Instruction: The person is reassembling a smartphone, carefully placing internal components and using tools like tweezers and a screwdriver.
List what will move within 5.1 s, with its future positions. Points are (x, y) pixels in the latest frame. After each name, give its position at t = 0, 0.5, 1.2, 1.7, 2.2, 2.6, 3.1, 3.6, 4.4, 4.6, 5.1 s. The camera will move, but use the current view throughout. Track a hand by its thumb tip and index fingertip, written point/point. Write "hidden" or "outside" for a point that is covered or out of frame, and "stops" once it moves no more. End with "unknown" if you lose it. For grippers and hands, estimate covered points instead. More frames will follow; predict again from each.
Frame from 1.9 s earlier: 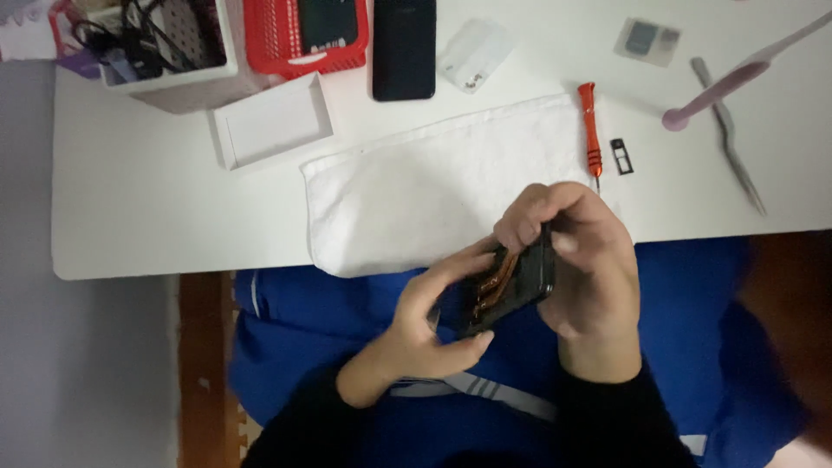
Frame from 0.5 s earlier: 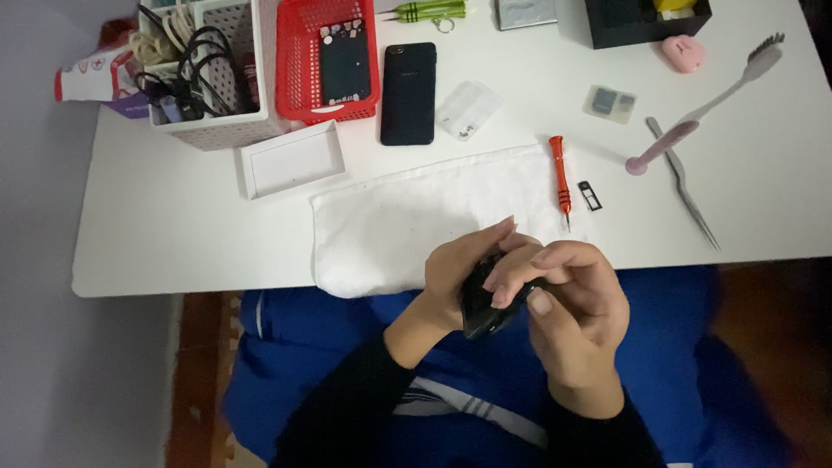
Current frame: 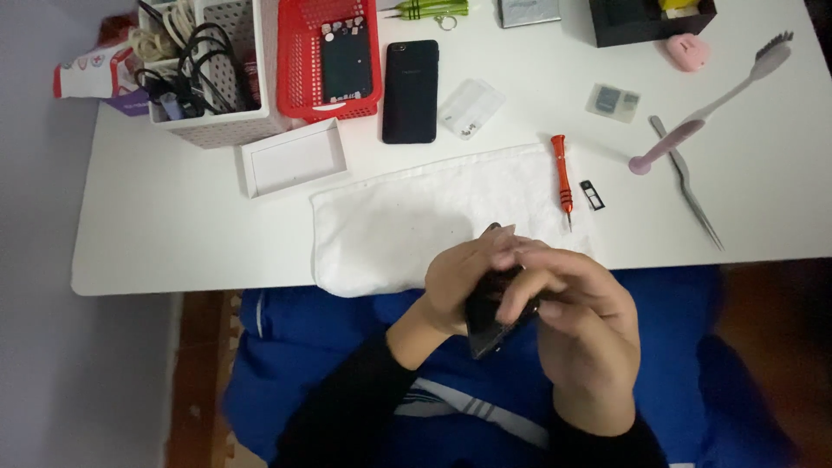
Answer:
opened smartphone body with orange flex cables: (497, 307) (486, 307) (496, 296) (511, 261) (527, 239) (518, 236) (517, 242) (513, 243) (545, 246) (538, 252) (462, 224)
black phone midframe: (497, 308) (486, 305) (496, 295) (509, 255) (535, 228) (522, 223) (515, 225) (518, 212) (471, 185) (470, 176) (470, 176)
left hand: (525, 300)/(510, 238) (494, 281)/(512, 262) (543, 271)/(534, 204) (528, 284)/(525, 218) (512, 270)/(498, 209) (491, 236)/(478, 199) (494, 253)/(463, 185) (487, 248)/(472, 189) (465, 249)/(467, 199) (509, 326)/(490, 190) (443, 247)/(368, 176)
right hand: (548, 304)/(523, 259) (516, 302)/(485, 195) (519, 263)/(508, 188) (540, 236)/(547, 201) (578, 235)/(598, 207) (587, 234)/(590, 220) (599, 230)/(592, 205) (600, 200)/(577, 176) (661, 208)/(634, 191) (636, 206)/(612, 189) (545, 238)/(533, 180)

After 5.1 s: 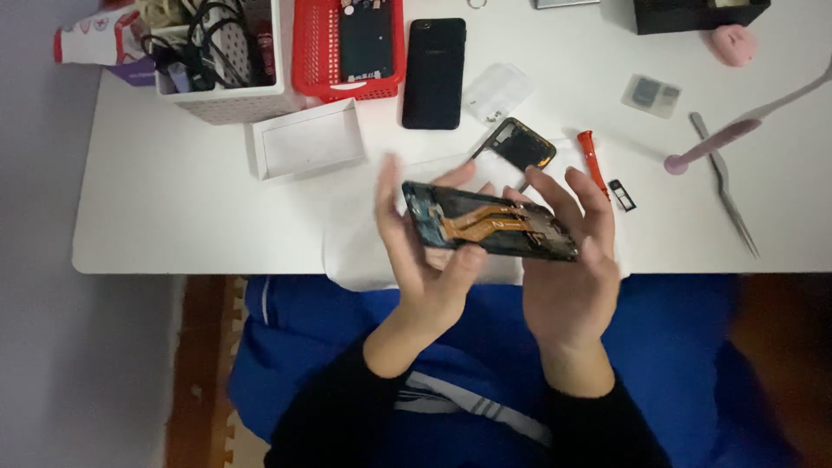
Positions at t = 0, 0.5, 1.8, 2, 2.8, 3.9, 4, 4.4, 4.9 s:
opened smartphone body with orange flex cables: (491, 222) (504, 223) (526, 222) stops
left hand: (473, 247)/(392, 165) (467, 251)/(409, 183) (481, 247)/(431, 186) (481, 246)/(431, 188) (492, 249)/(439, 192) (478, 238)/(439, 187) stops
right hand: (583, 242)/(569, 177) (539, 256)/(606, 183) (563, 250)/(616, 174) (564, 249)/(613, 175) (573, 249)/(597, 191) (609, 234)/(595, 208) (615, 234)/(595, 209) (624, 238)/(597, 211) (620, 244)/(585, 224)

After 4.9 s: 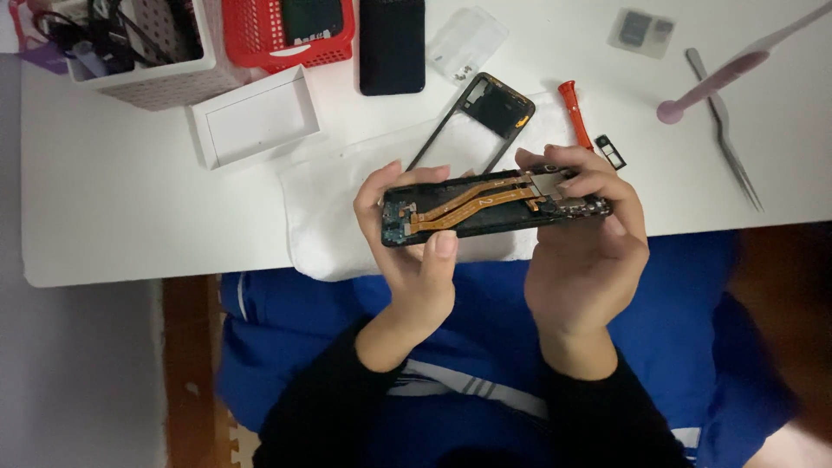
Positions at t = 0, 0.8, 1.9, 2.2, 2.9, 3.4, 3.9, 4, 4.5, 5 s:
opened smartphone body with orange flex cables: (495, 205) (481, 197) (489, 210) (495, 222) (505, 248) (499, 267) (498, 273) (499, 273) (496, 263) (463, 252)
left hand: (448, 232)/(397, 171) (425, 211)/(392, 159) (429, 244)/(384, 168) (437, 268)/(382, 180) (445, 310)/(392, 209) (439, 322)/(391, 235) (447, 328)/(397, 258) (447, 327)/(400, 257) (447, 319)/(398, 243) (414, 277)/(369, 218)
right hand: (605, 222)/(564, 201) (595, 214)/(564, 182) (601, 208)/(668, 117) (600, 209)/(677, 124) (602, 218)/(699, 128) (613, 221)/(686, 140) (602, 213)/(664, 140) (599, 214)/(663, 139) (593, 199)/(617, 124) (599, 207)/(641, 127)

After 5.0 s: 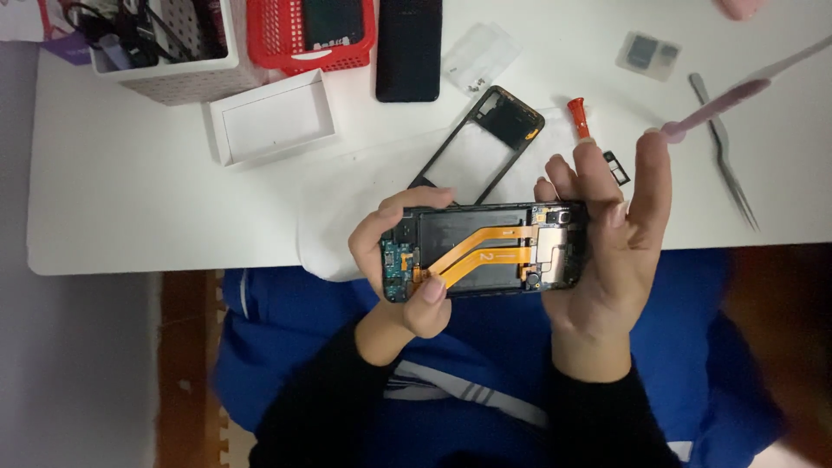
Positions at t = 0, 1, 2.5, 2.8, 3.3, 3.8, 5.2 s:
opened smartphone body with orange flex cables: (484, 252) (394, 273) (444, 203) (443, 195) (443, 175) (436, 182) (428, 158)
black phone midframe: (477, 152) (505, 153) (790, 201) (799, 172) (749, 242) (513, 223) (488, 227)
left hand: (435, 275)/(395, 216) (330, 279)/(327, 254) (461, 243)/(381, 146) (460, 235)/(379, 139) (455, 213)/(384, 116) (435, 194)/(374, 126) (438, 238)/(450, 224)
right hand: (613, 217)/(651, 145) (510, 200)/(489, 187) outside outside outside (540, 170)/(535, 157) (544, 191)/(532, 187)

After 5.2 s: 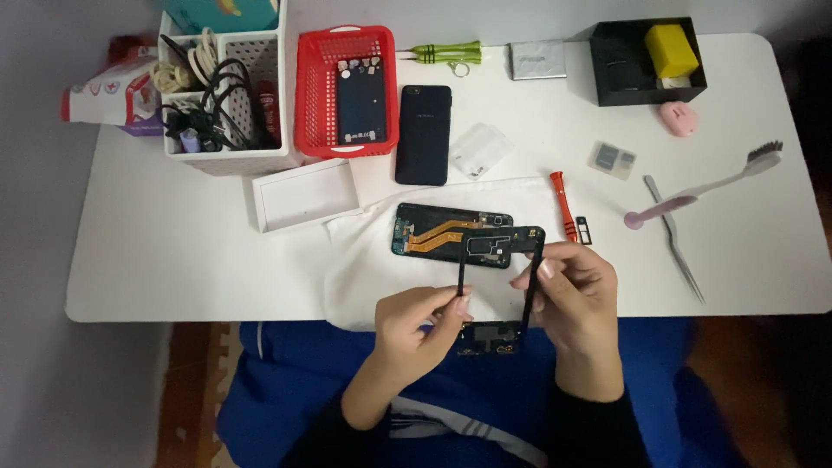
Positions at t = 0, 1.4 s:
black phone midframe: (498, 291) (501, 308)
left hand: (460, 300)/(469, 288) (465, 316)/(477, 312)

